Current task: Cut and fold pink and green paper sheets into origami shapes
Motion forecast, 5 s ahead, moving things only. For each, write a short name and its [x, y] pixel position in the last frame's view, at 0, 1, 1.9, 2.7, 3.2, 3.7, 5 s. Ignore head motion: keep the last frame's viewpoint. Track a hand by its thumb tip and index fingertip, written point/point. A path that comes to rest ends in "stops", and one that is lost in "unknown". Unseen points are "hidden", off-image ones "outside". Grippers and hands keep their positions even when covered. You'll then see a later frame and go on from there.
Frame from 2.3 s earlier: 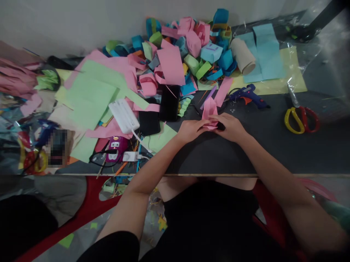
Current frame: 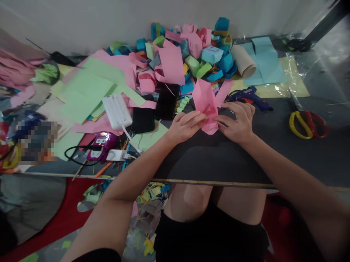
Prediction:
folded pink paper box: [206, 107] [209, 115] [205, 112] [208, 110] [207, 113] [210, 116] [207, 117]
left hand: [200, 123]/[205, 122] [208, 122]/[199, 126] [202, 117]/[194, 124] [207, 128]/[201, 126] [208, 130]/[202, 129] [209, 131]/[203, 132] [205, 130]/[206, 126]
right hand: [211, 122]/[213, 118] [209, 128]/[210, 113] [209, 126]/[209, 126] [210, 124]/[210, 126] [209, 126]/[209, 129] [211, 128]/[208, 132] [210, 130]/[210, 131]

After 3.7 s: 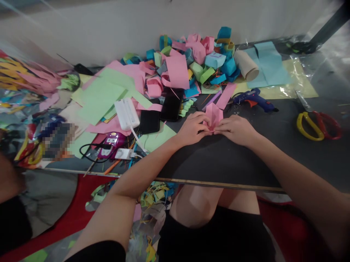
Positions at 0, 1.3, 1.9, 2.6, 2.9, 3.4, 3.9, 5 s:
folded pink paper box: [213, 118] [211, 118] [204, 121] [203, 123] [204, 123] [211, 119] [213, 118] [209, 134]
left hand: [213, 133]/[207, 134] [209, 131]/[209, 127] [206, 133]/[202, 134] [205, 131]/[201, 131] [204, 125]/[203, 126] [210, 131]/[203, 131] [206, 133]/[207, 121] [198, 118]/[199, 127]
right hand: [215, 129]/[212, 133] [213, 131]/[213, 132] [210, 131]/[207, 133] [207, 134]/[206, 136] [207, 135]/[206, 134] [210, 131]/[214, 132] [224, 121]/[218, 113] [225, 121]/[208, 116]

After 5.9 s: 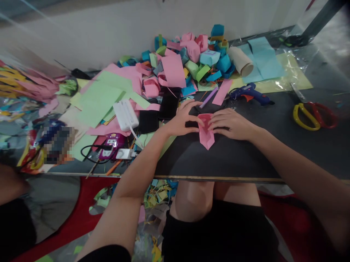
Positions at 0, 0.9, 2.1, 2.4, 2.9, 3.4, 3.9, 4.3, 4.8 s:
folded pink paper box: [206, 130] [206, 127] [204, 125] [205, 125] [205, 123] [205, 124] [207, 127] [207, 126] [206, 122]
left hand: [201, 131]/[201, 126] [204, 129]/[202, 127] [200, 132]/[198, 132] [198, 134]/[200, 133] [198, 133]/[200, 129] [197, 133]/[198, 134] [200, 137]/[199, 133] [204, 138]/[196, 136] [206, 132]/[198, 135]
right hand: [213, 129]/[208, 131] [209, 126]/[208, 130] [213, 131]/[207, 134] [214, 139]/[206, 131] [209, 140]/[204, 130] [209, 138]/[209, 137] [212, 140]/[207, 133] [216, 136]/[207, 137] [212, 130]/[206, 126]

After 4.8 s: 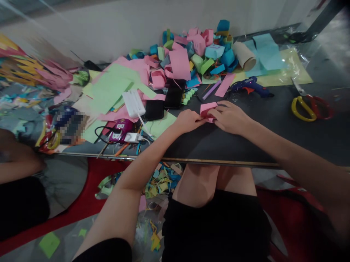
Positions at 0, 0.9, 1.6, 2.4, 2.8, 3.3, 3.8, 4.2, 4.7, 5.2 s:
folded pink paper box: [208, 112] [208, 108] [209, 109] [209, 109] [208, 110] [209, 110] [211, 109] [210, 108] [211, 108] [215, 109]
left hand: [208, 121]/[200, 125] [208, 103]/[199, 115] [212, 115]/[204, 114] [208, 114]/[204, 115] [206, 120]/[204, 117] [206, 116]/[207, 115] [211, 119]/[207, 115] [209, 115]/[204, 116] [211, 113]/[206, 116] [210, 112]/[210, 116]
right hand: [213, 119]/[208, 116] [209, 114]/[208, 111] [214, 111]/[210, 115] [211, 113]/[208, 115] [210, 113]/[208, 116] [211, 112]/[209, 115] [210, 114]/[211, 117] [212, 112]/[215, 113] [213, 111]/[217, 116] [214, 112]/[216, 117]

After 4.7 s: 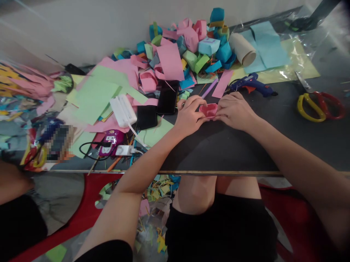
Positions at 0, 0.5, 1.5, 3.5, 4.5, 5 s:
folded pink paper box: [209, 111] [213, 112] [210, 113] [192, 99] [194, 102] [197, 103]
left hand: [209, 118]/[204, 120] [208, 116]/[208, 120] [212, 121]/[209, 122] [190, 95]/[188, 97] [194, 94]/[193, 96] [194, 97]/[192, 100]

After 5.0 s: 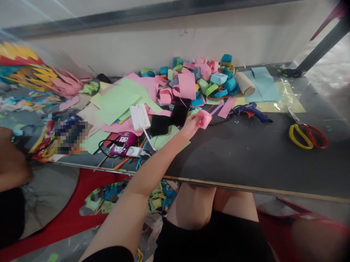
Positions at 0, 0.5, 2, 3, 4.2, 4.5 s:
folded pink paper box: [204, 119] [208, 126] [216, 128] [217, 128] [217, 127] [215, 120]
left hand: [202, 114]/[200, 116] [210, 119]/[209, 118] [215, 135]/[211, 133] [216, 136]/[212, 133] [218, 136]/[214, 113] [217, 129]/[208, 111]

